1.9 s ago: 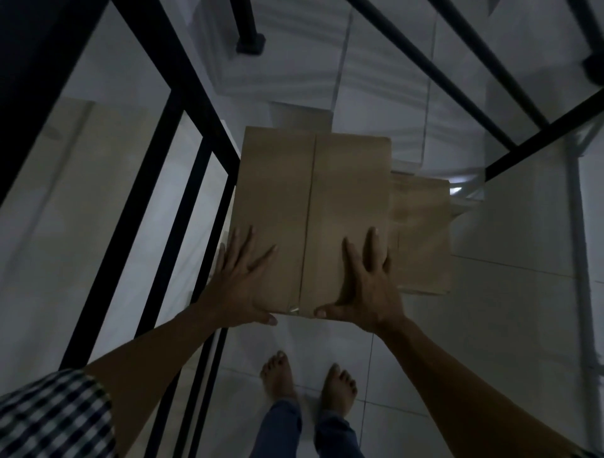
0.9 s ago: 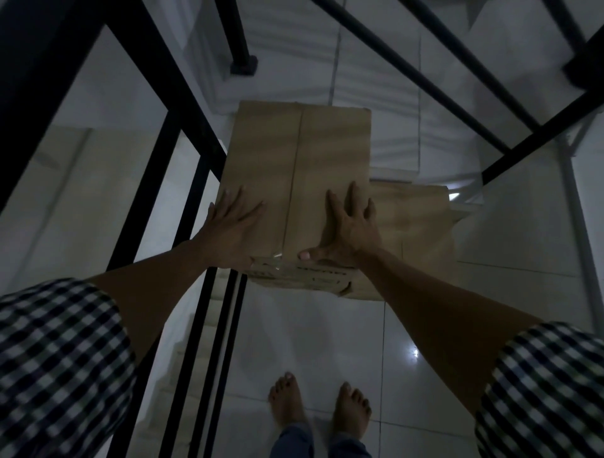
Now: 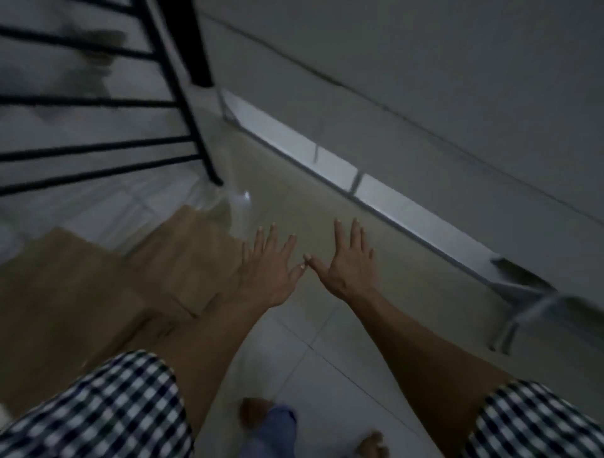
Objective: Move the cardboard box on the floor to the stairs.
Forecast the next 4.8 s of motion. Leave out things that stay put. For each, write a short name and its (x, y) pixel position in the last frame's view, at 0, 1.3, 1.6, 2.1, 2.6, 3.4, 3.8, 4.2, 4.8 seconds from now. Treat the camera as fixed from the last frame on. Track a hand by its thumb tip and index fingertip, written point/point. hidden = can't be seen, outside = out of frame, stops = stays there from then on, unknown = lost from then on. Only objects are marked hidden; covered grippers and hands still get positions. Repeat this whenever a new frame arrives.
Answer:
left hand: (305, 260)/(292, 229) outside outside outside outside outside outside outside outside
right hand: (306, 252)/(342, 217) outside outside unknown

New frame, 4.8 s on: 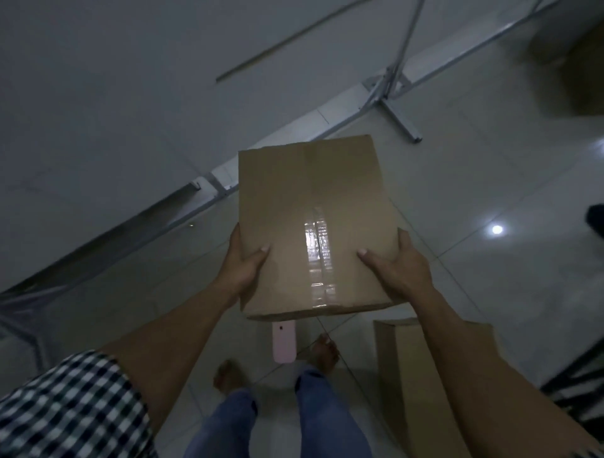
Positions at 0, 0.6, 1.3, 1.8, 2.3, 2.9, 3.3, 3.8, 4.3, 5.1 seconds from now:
taped brown cardboard box: (316, 229) (51, 319) outside outside outside outside outside outside outside outside
left hand: (268, 242)/(245, 218) outside outside unknown
right hand: (361, 249)/(387, 234) (67, 354)/(124, 288) outside outside outside outside outside outside outside outside

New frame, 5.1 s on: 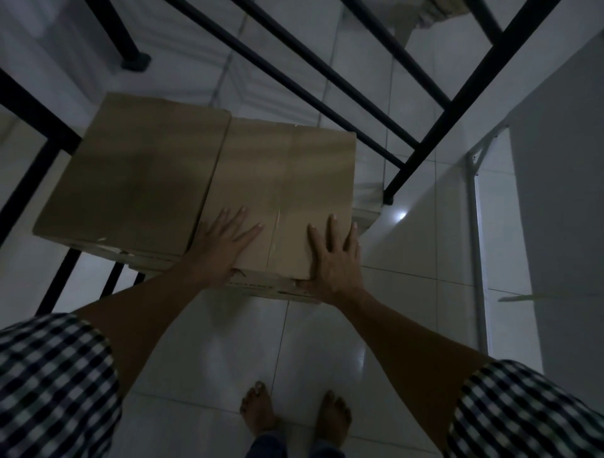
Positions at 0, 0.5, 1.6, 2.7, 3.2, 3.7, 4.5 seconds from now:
taped brown cardboard box: (278, 206) (277, 207) (318, 184) stops

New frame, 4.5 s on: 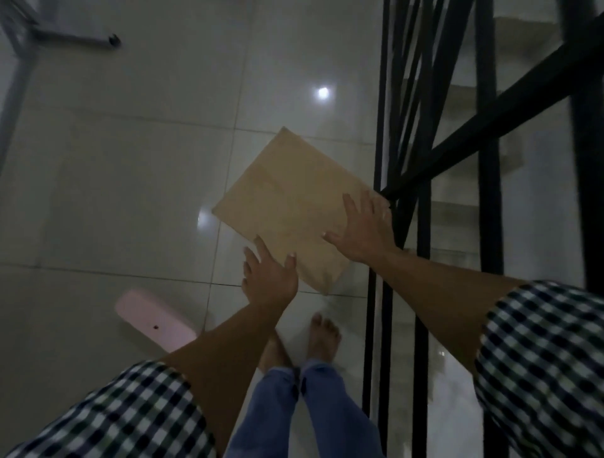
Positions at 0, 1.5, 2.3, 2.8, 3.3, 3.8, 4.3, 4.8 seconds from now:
creased brown cardboard box: (300, 208) (279, 209) outside hidden hidden hidden hidden hidden
left hand: (291, 251)/(254, 236) (236, 228)/(223, 224) outside unknown
right hand: (321, 230)/(350, 192) (322, 205)/(338, 194) outside/(35, 24) unknown

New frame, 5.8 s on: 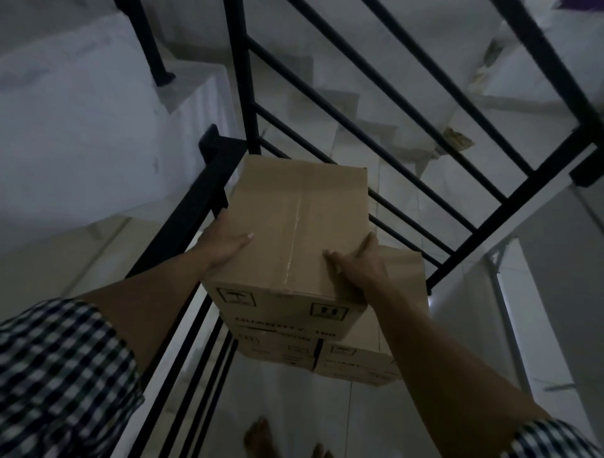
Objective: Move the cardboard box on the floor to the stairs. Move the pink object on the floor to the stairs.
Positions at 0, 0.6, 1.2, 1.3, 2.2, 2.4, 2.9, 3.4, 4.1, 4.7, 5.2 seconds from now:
creased brown cardboard box: (294, 238) (286, 234) (281, 230) (282, 232) (271, 230) stops
left hand: (256, 231)/(237, 210) (247, 222)/(229, 207) (240, 222)/(235, 206) (240, 224)/(235, 209) (367, 278)/(359, 249) (434, 349)/(430, 312) outside unknown
right hand: (326, 249)/(362, 235) (308, 241)/(346, 222) (306, 242)/(345, 224) (305, 245)/(346, 226) (380, 297)/(426, 286) (445, 373)/(507, 379) outside unknown

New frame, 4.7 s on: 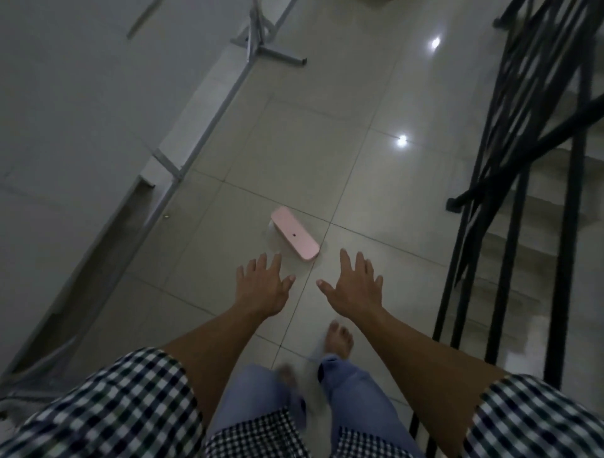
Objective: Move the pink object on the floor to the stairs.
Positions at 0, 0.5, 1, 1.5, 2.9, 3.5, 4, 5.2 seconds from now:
pink oblong case: (295, 234) (295, 234) (295, 234) (287, 223) outside outside outside outside
left hand: (292, 272)/(276, 250) (280, 237)/(266, 231) (286, 241)/(274, 239) (277, 227)/(263, 230) outside outside unknown
right hand: (318, 277)/(347, 247) (298, 232)/(311, 214) (289, 248)/(301, 225) (290, 243)/(296, 216) outside outside unknown

